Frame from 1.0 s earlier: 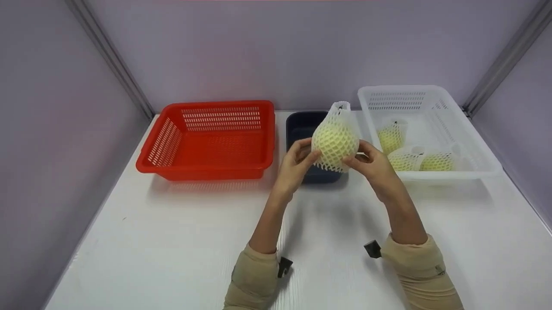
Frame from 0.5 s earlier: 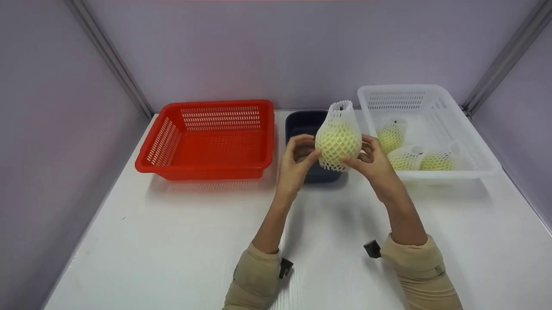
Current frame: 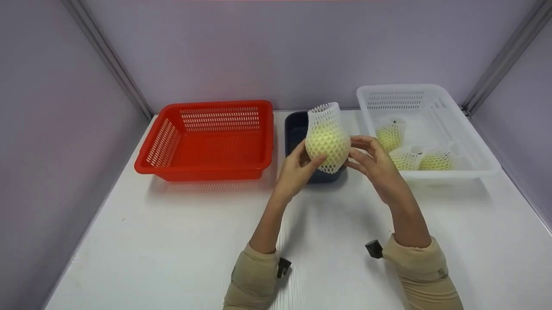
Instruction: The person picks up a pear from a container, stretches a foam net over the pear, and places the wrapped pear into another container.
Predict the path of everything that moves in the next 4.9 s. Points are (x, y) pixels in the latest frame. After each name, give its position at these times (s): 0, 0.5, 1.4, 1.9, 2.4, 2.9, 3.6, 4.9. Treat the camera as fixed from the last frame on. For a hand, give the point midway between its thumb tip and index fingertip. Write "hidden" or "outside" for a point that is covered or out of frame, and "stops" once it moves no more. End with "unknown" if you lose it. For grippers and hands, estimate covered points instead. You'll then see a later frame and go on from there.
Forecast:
yellow pear in white foam net: (328, 143) (330, 151) (325, 147) (340, 152) (338, 156) (334, 153) (333, 154) (400, 121)
left hand: (317, 145) (324, 156) (323, 150) (327, 160) (329, 162) (327, 157) (327, 157) (376, 153)
right hand: (350, 143) (352, 148) (345, 147) (341, 151) (341, 156) (344, 152) (336, 153) (398, 122)

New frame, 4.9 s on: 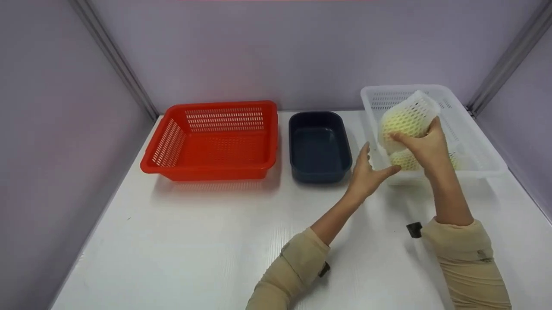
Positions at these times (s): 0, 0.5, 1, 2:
yellow pear in white foam net: (405, 121) (442, 104) (438, 114) (425, 137)
left hand: (381, 153) (393, 163) (394, 168) (393, 169)
right hand: (404, 122) (440, 100) (438, 106) (428, 135)

